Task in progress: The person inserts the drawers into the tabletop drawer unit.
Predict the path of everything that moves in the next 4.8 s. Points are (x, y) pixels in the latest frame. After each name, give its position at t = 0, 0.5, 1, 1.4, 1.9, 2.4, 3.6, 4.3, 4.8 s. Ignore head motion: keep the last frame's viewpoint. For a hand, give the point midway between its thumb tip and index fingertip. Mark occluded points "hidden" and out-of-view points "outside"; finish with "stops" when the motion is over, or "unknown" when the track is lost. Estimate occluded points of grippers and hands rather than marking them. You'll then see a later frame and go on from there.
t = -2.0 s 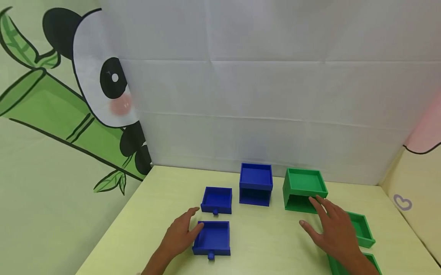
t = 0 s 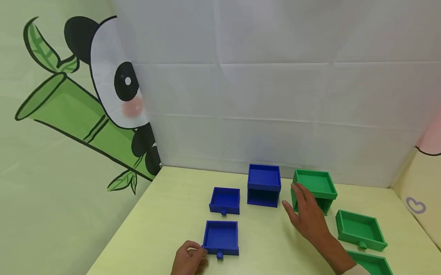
left hand: (197, 248) (208, 257) (217, 259) (217, 255) (214, 253) (215, 250) stops
right hand: (281, 193) (273, 189) (271, 184) (267, 178) (265, 176) stops

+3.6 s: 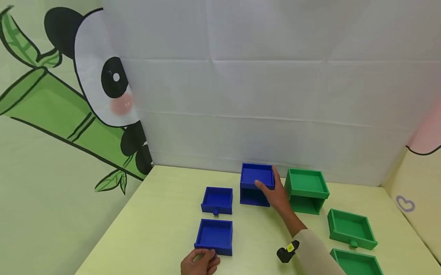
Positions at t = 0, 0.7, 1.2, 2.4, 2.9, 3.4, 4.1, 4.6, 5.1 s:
blue plastic drawer: (214, 237) (215, 236) (216, 235) (231, 235) (243, 232) (246, 228) (250, 223) (253, 219) (255, 214)
left hand: (207, 251) (209, 250) (209, 250) (225, 252) (236, 246) (240, 242) (244, 236) (247, 231) (250, 226)

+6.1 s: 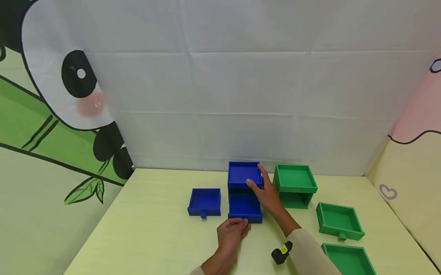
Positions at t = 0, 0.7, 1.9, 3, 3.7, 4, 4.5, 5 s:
left hand: (240, 220) (240, 219) (242, 218) (240, 211) (240, 210) stops

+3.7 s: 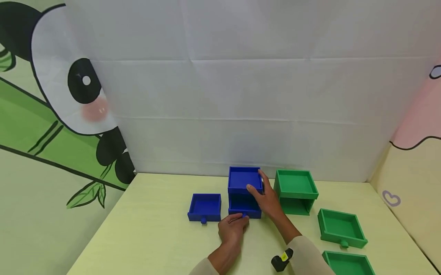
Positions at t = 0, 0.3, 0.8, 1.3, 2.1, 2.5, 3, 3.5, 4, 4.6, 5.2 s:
left hand: (241, 215) (241, 214) (241, 213) (240, 212) (240, 210) (240, 208) (240, 206) (240, 208) (235, 219) (224, 229) (203, 232)

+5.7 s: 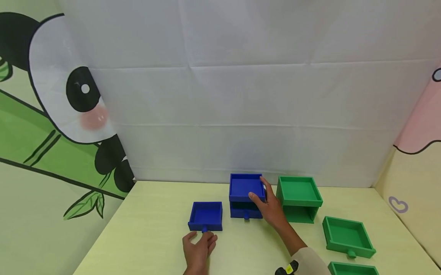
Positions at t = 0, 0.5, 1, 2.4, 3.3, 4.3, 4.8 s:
blue plastic drawer: (206, 216) (206, 216) (206, 215) (210, 217) (217, 217) (216, 225) (221, 227)
left hand: (197, 231) (198, 226) (200, 226) (206, 227) (213, 227) (211, 238) (216, 240)

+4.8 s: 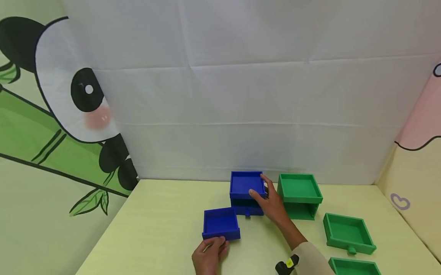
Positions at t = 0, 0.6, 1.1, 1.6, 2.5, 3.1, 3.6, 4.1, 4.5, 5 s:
blue plastic drawer: (221, 224) (230, 229) (236, 228) (240, 226) (246, 222) (244, 219) (242, 217) (241, 214) stops
left hand: (217, 237) (226, 242) (232, 242) (235, 240) (241, 237) (239, 233) (238, 232) (237, 227) stops

